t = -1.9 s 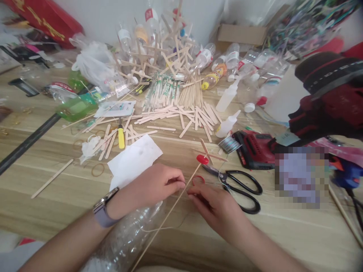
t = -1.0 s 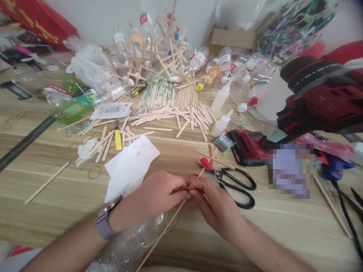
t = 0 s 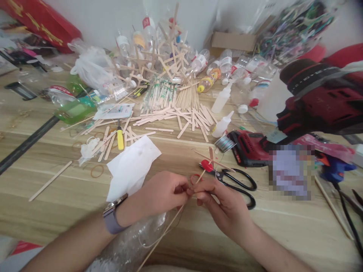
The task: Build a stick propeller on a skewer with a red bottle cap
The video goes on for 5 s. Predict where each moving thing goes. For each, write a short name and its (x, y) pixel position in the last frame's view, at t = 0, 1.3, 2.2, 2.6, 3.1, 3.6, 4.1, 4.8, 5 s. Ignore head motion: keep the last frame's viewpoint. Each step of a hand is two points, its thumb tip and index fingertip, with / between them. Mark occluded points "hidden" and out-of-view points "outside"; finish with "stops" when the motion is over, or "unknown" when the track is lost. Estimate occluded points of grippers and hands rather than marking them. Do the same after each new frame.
wooden skewer with red cap and stick propeller: (181, 209) (180, 201) (181, 207) (183, 210) (180, 206) (181, 203) (179, 201) (175, 202) (174, 202)
thin pale string: (175, 225) (176, 225) (175, 226) (176, 227) (176, 227) (176, 228) (174, 225) (176, 214) (176, 214)
orange rubber band: (195, 180) (197, 181) (196, 180) (196, 179) (197, 182) (196, 186) (196, 181) (196, 187) (196, 189)
left hand: (189, 196)/(186, 205) (194, 184)/(187, 191) (191, 191)/(185, 199) (188, 195)/(184, 202) (192, 191)/(187, 197) (192, 190)/(188, 196) (193, 182)/(186, 189) (193, 178)/(186, 190) (192, 177)/(184, 189)
right hand: (198, 191)/(196, 198) (195, 192)/(188, 199) (201, 192)/(192, 191) (196, 191)/(189, 192) (206, 181)/(202, 185) (196, 177)/(190, 170) (197, 198)/(188, 203) (201, 199)/(193, 199) (202, 199)/(193, 200)

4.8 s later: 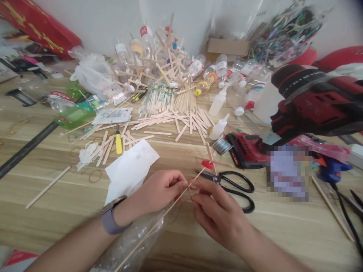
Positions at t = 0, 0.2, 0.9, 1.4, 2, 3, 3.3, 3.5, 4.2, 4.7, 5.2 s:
wooden skewer with red cap and stick propeller: (172, 206) (171, 206) (173, 203) (178, 203) (178, 205) (178, 206) (180, 209) stops
thin pale string: (174, 218) (174, 218) (174, 221) (173, 223) (189, 188) (188, 188) (189, 190) (189, 191) (189, 189) stops
orange rubber band: (194, 190) (194, 193) (191, 195) (191, 195) hidden hidden hidden hidden hidden hidden (193, 198)
left hand: (190, 181)/(184, 193) (189, 180)/(182, 192) (185, 178)/(179, 190) (187, 182)/(184, 192) (188, 187)/(186, 197) (187, 186)/(183, 195) (187, 188)/(184, 197) (189, 189)/(183, 197) (184, 190)/(185, 194) (188, 187)/(188, 192) (191, 186)/(188, 192)
right hand: (199, 202)/(190, 203) (200, 203)/(191, 203) (199, 203)/(190, 207) (196, 202)/(188, 205) (194, 185)/(190, 193) (193, 186)/(189, 190) (195, 187)/(190, 190) (193, 190)/(188, 194) (194, 189)/(191, 195) (194, 188)/(190, 191) (193, 188)/(192, 192)

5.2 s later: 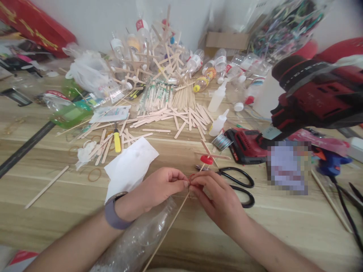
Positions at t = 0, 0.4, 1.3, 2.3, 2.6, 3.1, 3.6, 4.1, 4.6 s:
wooden skewer with red cap and stick propeller: (182, 205) (183, 206) (183, 206) (184, 206) (183, 207) (184, 208) (182, 208) (168, 201) (175, 203)
orange rubber band: (193, 195) hidden hidden hidden hidden hidden hidden (194, 183) (195, 181)
left hand: (191, 183)/(188, 189) (191, 183)/(189, 188) (192, 185)/(189, 190) (192, 185)/(187, 191) (192, 187)/(187, 192) (192, 190)/(188, 196) (192, 185)/(187, 192) (188, 178)/(185, 185) (189, 182)/(190, 187)
right hand: (194, 185)/(192, 189) (195, 187)/(193, 191) (196, 187)/(194, 192) (197, 188)/(194, 193) (196, 188)/(194, 195) (197, 187)/(199, 200) (195, 186)/(196, 195) (202, 184)/(207, 195) (202, 175)/(202, 184)

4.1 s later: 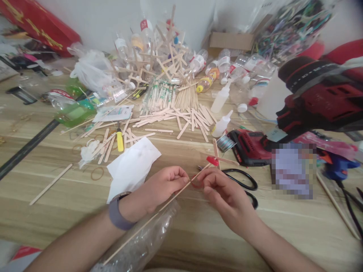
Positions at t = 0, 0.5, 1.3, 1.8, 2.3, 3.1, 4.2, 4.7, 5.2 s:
wooden skewer with red cap and stick propeller: (170, 201) (177, 204) (186, 205) stops
left hand: (190, 179)/(187, 186) (191, 183)/(192, 188) (195, 185)/(198, 194) (195, 183)/(197, 190) (192, 185)/(195, 195) (195, 184)/(195, 193) (195, 183)/(195, 191) (194, 186)/(195, 192) (193, 187)/(194, 196)
right hand: (204, 185)/(209, 196) (206, 176)/(205, 185) (205, 179)/(203, 188) (205, 177)/(204, 187) (205, 177)/(203, 187) (203, 187)/(200, 194) (204, 183)/(204, 191) (203, 181)/(204, 189) (203, 181)/(203, 188)

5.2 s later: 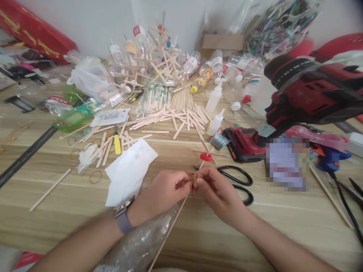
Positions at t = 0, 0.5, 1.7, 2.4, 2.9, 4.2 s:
wooden skewer with red cap and stick propeller: (183, 204) (177, 198) (172, 195) (188, 196) (192, 199) (188, 199)
thin pale string: (193, 184) (191, 178) (187, 173) (191, 174) stops
left hand: (189, 185)/(191, 194) (190, 174)/(190, 185) (187, 167)/(187, 177) (186, 175)/(188, 180) (189, 180)/(193, 173) (188, 176)/(193, 178)
right hand: (197, 178)/(198, 186) (204, 175)/(203, 183) (188, 183)/(192, 190) (198, 175)/(193, 174) (195, 172)/(189, 175) (195, 174)/(195, 178)

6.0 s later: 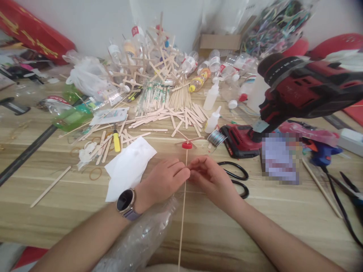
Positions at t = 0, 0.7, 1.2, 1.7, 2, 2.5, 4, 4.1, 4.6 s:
left hand: (185, 172)/(183, 179) (190, 173)/(187, 179) (187, 172)/(187, 177) (187, 172)/(187, 178) (181, 166)/(184, 171) (183, 169)/(188, 173) stops
right hand: (191, 170)/(191, 168) (194, 172)/(198, 166) (199, 166)/(196, 165) (194, 171)/(199, 180) (205, 161)/(206, 168) (201, 162)/(206, 171) (200, 163)/(204, 173) (200, 163)/(203, 173) (199, 163)/(200, 173)

